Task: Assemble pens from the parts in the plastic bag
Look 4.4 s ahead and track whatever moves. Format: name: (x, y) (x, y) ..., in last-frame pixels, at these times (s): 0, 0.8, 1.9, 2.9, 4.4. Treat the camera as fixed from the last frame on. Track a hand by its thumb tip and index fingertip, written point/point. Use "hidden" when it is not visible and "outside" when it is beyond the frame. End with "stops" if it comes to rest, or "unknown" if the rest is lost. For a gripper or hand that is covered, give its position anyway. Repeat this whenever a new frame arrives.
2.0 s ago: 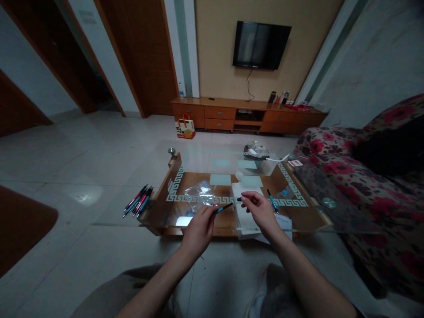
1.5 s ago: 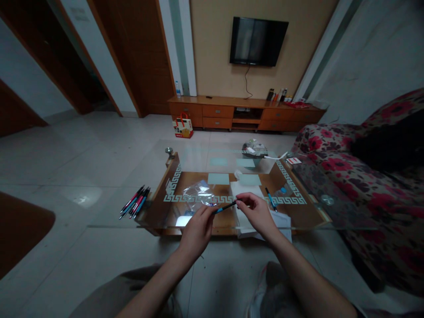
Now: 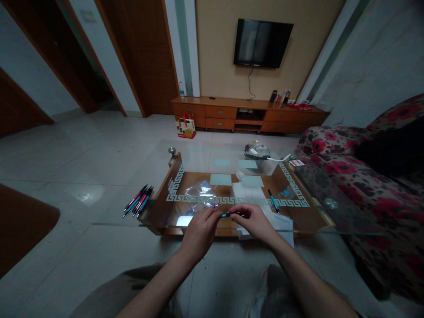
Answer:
black pen grip: (232, 215) (226, 216) (223, 215) stops
right hand: (233, 215)/(230, 213) (230, 216)/(227, 213) (236, 225)/(232, 207) (237, 209)/(234, 204) (231, 214)/(229, 211)

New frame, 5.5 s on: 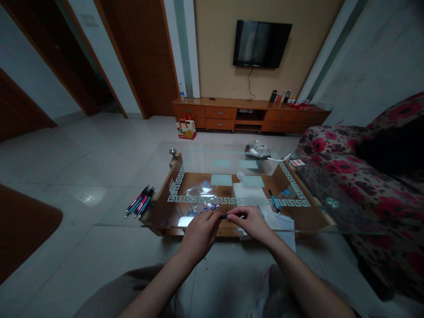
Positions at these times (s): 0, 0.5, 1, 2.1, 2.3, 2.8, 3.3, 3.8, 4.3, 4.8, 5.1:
blue pen: (220, 216) (221, 218) (221, 216) (222, 217) (223, 217) (228, 210) (234, 211) (231, 213) (241, 202) (282, 201) (278, 202)
black pen grip: (225, 216) (227, 219) (225, 215) (226, 216) (227, 216) (236, 206) (238, 198) (234, 201) (245, 191) (280, 192) (275, 194)
right hand: (229, 216)/(227, 216) (231, 212)/(230, 227) (231, 214)/(231, 216) (232, 213)/(231, 220) (232, 213)/(231, 223) (241, 200)/(239, 212) (235, 204)/(232, 209) (233, 208)/(231, 215) (242, 203)/(240, 199) (283, 198)/(283, 196) (280, 200)/(279, 198)

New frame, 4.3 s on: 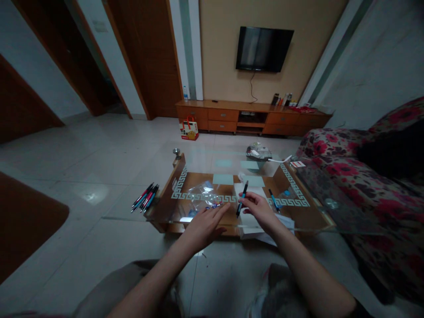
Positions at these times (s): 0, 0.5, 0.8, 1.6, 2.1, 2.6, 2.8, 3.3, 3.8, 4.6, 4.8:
blue pen: (242, 198) (282, 199) (278, 201) stops
black pen grip: (246, 187) (280, 191) (275, 193) stops
red pen: hidden hidden hidden hidden hidden (171, 186) (194, 193) (221, 207) stops
black pen grip: hidden hidden hidden hidden hidden (171, 180) (198, 185) (229, 207) (226, 208) stops
left hand: (225, 227)/(231, 205) (175, 190)/(175, 185) (156, 193)/(153, 188) (153, 198)/(151, 196) (158, 197)/(153, 198) (174, 187)/(173, 190) (197, 192)/(198, 191) (220, 213)/(226, 208) (219, 211)/(222, 208) stops
right hand: (243, 199)/(241, 196) (283, 197)/(283, 195) (280, 199)/(279, 197) (281, 197)/(279, 196) (279, 195)/(277, 194) (268, 194)/(265, 193) (248, 199)/(246, 198) (234, 205)/(234, 213) (231, 203)/(231, 215) (229, 209)/(228, 215) (230, 208)/(228, 216)

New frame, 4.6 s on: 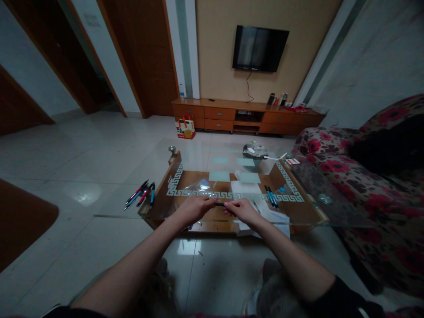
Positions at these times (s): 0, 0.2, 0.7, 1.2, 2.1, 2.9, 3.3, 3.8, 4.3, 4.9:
right hand: (224, 203)/(223, 210) (225, 203)/(224, 210) (225, 204)/(224, 211) (225, 204)/(224, 208) (228, 197)/(228, 207) (227, 201)/(228, 206) (228, 201)/(228, 207) (235, 199)/(234, 199) (244, 203)/(241, 203) (243, 203)/(240, 200)

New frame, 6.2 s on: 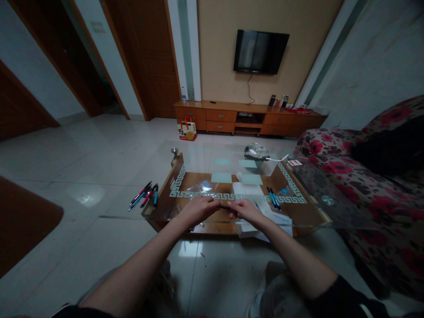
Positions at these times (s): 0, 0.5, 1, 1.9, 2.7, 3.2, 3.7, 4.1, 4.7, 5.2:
black pen grip: (225, 208) (225, 208) (225, 208) (225, 204) (228, 203) (232, 200) (236, 194) (237, 193) (231, 197) (232, 199)
right hand: (229, 202)/(228, 212) (227, 204)/(226, 214) (227, 207)/(227, 212) (230, 204)/(230, 204) (232, 201)/(231, 201) (235, 199)/(234, 197) (239, 196)/(239, 193) (241, 195)/(240, 193) (237, 198)/(235, 197) (236, 195)/(234, 196)

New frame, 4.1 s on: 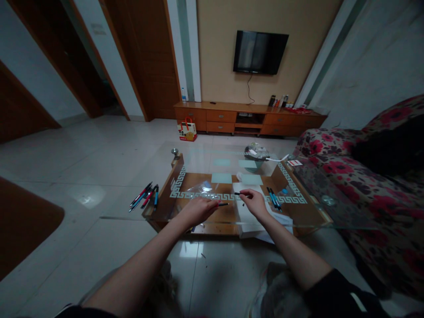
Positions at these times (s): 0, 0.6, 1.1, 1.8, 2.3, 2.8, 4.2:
left hand: (217, 208)/(218, 206) (215, 205)/(217, 203) (216, 208)/(217, 207) (219, 213)/(221, 212) (219, 215)/(218, 215) (219, 213)/(219, 211) (218, 212)/(217, 208)
right hand: (241, 195)/(240, 194) (237, 199)/(235, 197) (236, 195)/(234, 196) (224, 209)/(228, 220) (225, 217)/(226, 218) (226, 209)/(228, 215) (229, 204)/(230, 206)

